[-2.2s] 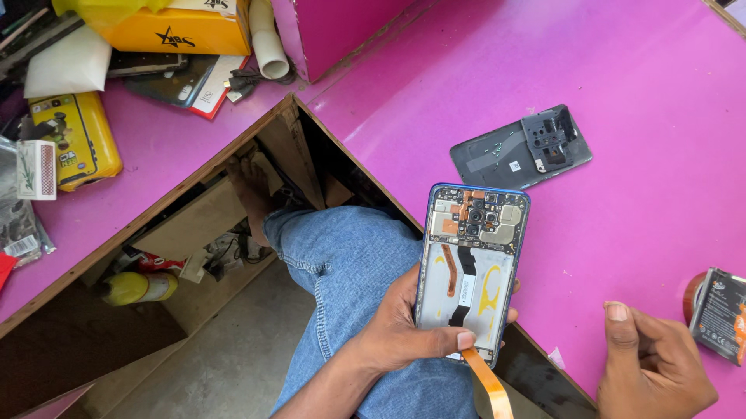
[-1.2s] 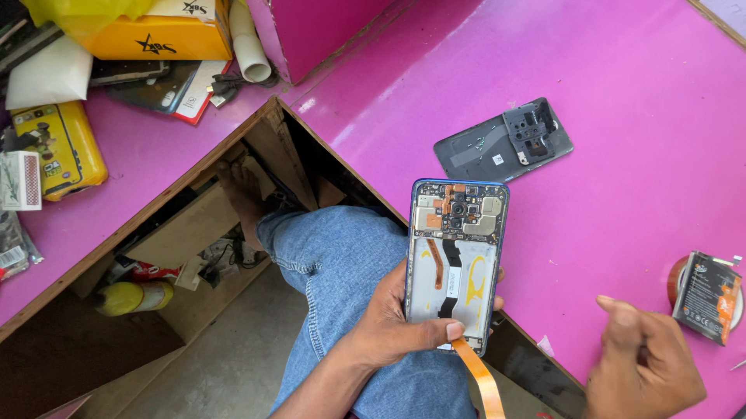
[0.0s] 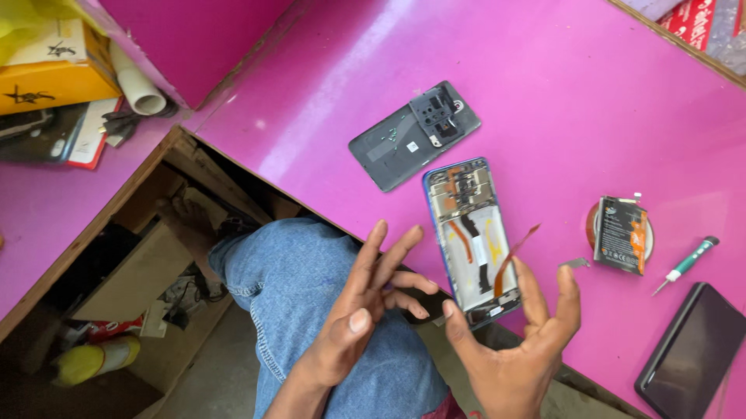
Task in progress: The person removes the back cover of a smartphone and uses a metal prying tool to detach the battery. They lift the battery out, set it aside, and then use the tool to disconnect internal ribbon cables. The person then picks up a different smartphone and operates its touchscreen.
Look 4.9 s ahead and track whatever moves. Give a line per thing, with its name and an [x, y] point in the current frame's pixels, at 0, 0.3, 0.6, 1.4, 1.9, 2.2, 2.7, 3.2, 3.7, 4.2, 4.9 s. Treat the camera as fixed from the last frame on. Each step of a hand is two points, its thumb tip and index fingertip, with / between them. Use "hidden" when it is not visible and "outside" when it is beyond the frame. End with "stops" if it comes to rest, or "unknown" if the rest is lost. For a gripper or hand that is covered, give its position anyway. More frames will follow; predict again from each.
opened blue smartphone with orange ribbon cable: [471, 242] [504, 226] [500, 217] [502, 223] stops
black smartphone in a dark case: [694, 355] [694, 355] [694, 355] [683, 339] [420, 286] [375, 271] [374, 281] [388, 280] [386, 279] [386, 280] [393, 289]
left hand: [365, 310]/[389, 224] [356, 304]/[386, 227] [355, 305]/[387, 231] [359, 321]/[389, 240] [332, 311]/[391, 284] [308, 297]/[373, 268] [312, 291]/[375, 276] [323, 292]/[401, 268] [328, 285]/[401, 264] [330, 286]/[398, 262] [335, 298]/[401, 271]
right hand: [447, 311]/[564, 273] [467, 275]/[577, 248] [457, 268]/[553, 241] [642, 339]/outside [375, 340]/[498, 294] [359, 367]/[451, 286] [390, 384]/[440, 274] outside/[409, 335] outside/[402, 346] outside/[376, 380] outside/[448, 340]

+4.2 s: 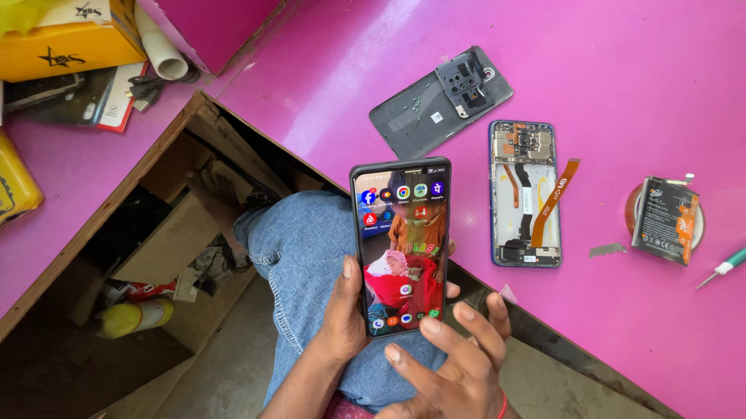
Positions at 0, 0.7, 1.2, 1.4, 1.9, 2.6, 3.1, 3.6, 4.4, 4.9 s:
black smartphone in a dark case: [402, 248] [410, 256] [410, 256] [410, 258] [411, 255] [415, 256] [412, 256] [431, 259] [404, 258] [405, 257]
left hand: [346, 256]/[415, 237] [350, 268]/[418, 246] [352, 272]/[418, 245] [351, 271]/[416, 245] [350, 268]/[423, 243] [356, 269]/[428, 243] [355, 268]/[424, 239] [377, 279]/[426, 246] [352, 262]/[430, 241] [354, 259]/[428, 240]
right hand: outside/[390, 350] [408, 405]/[464, 313] [397, 378]/[460, 300] [398, 376]/[455, 298] [386, 383]/[420, 288] [418, 382]/[463, 256] [411, 373]/[488, 230] [370, 402]/[425, 263] [382, 379]/[414, 343] [386, 375]/[417, 339]

